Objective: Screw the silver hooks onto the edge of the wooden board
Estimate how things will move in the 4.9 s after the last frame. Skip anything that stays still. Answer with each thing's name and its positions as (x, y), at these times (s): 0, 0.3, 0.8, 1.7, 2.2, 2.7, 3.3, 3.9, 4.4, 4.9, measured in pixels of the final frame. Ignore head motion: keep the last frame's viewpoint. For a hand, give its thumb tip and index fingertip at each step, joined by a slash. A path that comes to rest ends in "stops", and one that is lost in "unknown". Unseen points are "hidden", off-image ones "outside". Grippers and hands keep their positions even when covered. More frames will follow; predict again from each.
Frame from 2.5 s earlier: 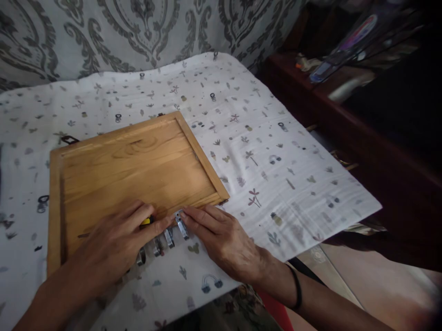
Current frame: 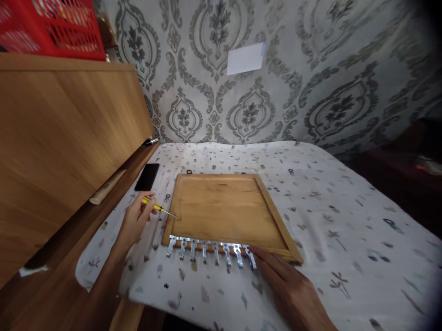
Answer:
yellow and black screwdriver: (158, 208) (157, 221) stops
left hand: (155, 200)/(155, 197) (152, 220)/(151, 223) (148, 198)/(153, 200) (144, 203)/(145, 203) (148, 201)/(147, 194) (151, 194)/(147, 200) (233, 234)/(233, 238) (250, 244)/(245, 250) (254, 247)/(246, 251) (252, 250)/(244, 252)
right hand: (274, 271)/(245, 254) (273, 271)/(247, 256) (274, 273)/(246, 254) (274, 272)/(246, 255) (275, 273)/(246, 253) (273, 270)/(245, 254) (264, 271)/(245, 255) stops

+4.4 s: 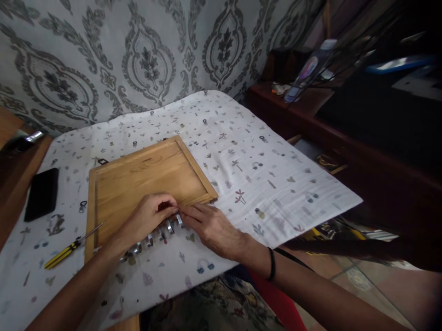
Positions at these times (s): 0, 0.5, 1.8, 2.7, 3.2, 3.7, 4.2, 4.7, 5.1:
left hand: (178, 208)/(176, 214) (178, 211)/(173, 216) (173, 209)/(176, 214) (178, 208)/(176, 215) (177, 206)/(179, 213) (176, 208)/(181, 211) (178, 206)/(176, 217) (127, 203)/(133, 200) (36, 229)/(45, 223)
right hand: (189, 220)/(179, 219) (191, 220)/(177, 218) (192, 220)/(178, 218) (190, 220)/(179, 217) (189, 220)/(179, 218) (188, 221)/(179, 217) (190, 221)/(179, 219) (192, 218)/(177, 218) (198, 215)/(177, 217)

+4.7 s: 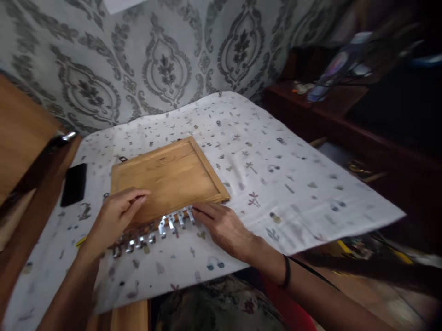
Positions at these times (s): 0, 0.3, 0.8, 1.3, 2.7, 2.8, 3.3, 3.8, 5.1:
yellow and black screwdriver: (82, 242) (82, 242) (84, 235) hidden (177, 199) (178, 199) (182, 199) (181, 191) (178, 200)
left hand: (146, 197)/(150, 195) (72, 213)/(77, 210) (93, 239)/(91, 232) unknown

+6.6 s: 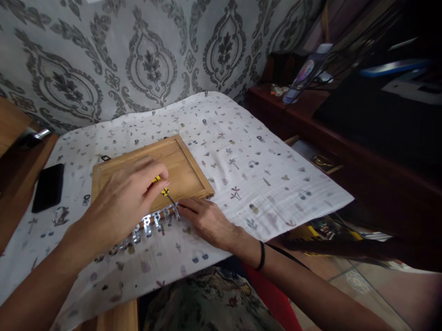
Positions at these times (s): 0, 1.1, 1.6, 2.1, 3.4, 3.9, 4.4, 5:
yellow and black screwdriver: (165, 190) (169, 193) (167, 192) (169, 195) (172, 195) (171, 195) (170, 198) (88, 191)
left hand: (165, 177)/(163, 186) (179, 164)/(178, 174) (166, 178)/(162, 188) (171, 179)/(156, 191) (176, 167)/(182, 173) (178, 158)/(179, 167) (181, 151)/(178, 170) (45, 137)/(58, 162)

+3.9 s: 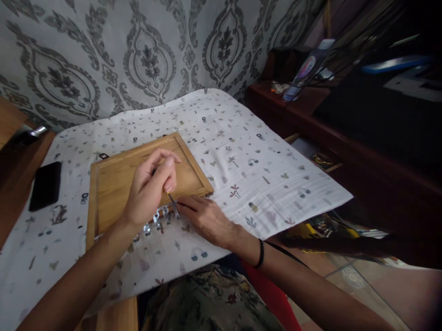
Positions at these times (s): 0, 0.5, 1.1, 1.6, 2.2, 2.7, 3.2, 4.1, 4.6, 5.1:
yellow and black screwdriver: (169, 193) (169, 196) (84, 190) hidden hidden hidden (48, 217) (160, 201) stops
left hand: (177, 155)/(178, 165) (179, 148)/(177, 168) (37, 133)/(52, 160) (34, 202)/(34, 207) (54, 216)/(53, 217) unknown
right hand: (185, 212)/(176, 211) (185, 211)/(176, 210) (191, 208)/(175, 209) (195, 208)/(174, 208) (195, 207)/(175, 208) (188, 210)/(174, 209) (187, 210)/(175, 209) (184, 212)/(176, 208) stops

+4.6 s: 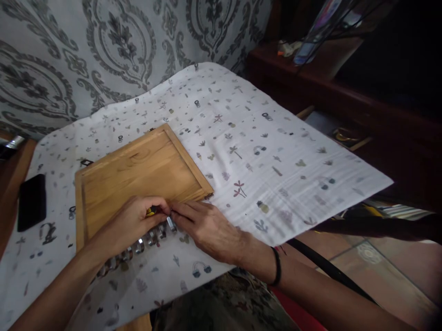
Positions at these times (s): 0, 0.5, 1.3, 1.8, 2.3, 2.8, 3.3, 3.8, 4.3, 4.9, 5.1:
yellow and black screwdriver: (151, 213) (149, 213) (149, 213) (149, 213) (150, 213) (125, 209) (121, 227) (118, 246) (115, 264) (116, 266) (121, 272)
left hand: (169, 213)/(168, 220) (168, 213)/(163, 221) (169, 212)/(165, 220) (169, 211)/(166, 220) (167, 213)/(167, 221) (151, 205)/(154, 204) (155, 257)/(173, 242) unknown
right hand: (179, 223)/(171, 218) (180, 222)/(171, 219) (179, 224)/(170, 218) (181, 223)/(172, 221) (183, 224)/(171, 221) (183, 222)/(172, 222) (184, 221)/(174, 225) (174, 232)/(173, 227) (171, 228)/(174, 226) stops

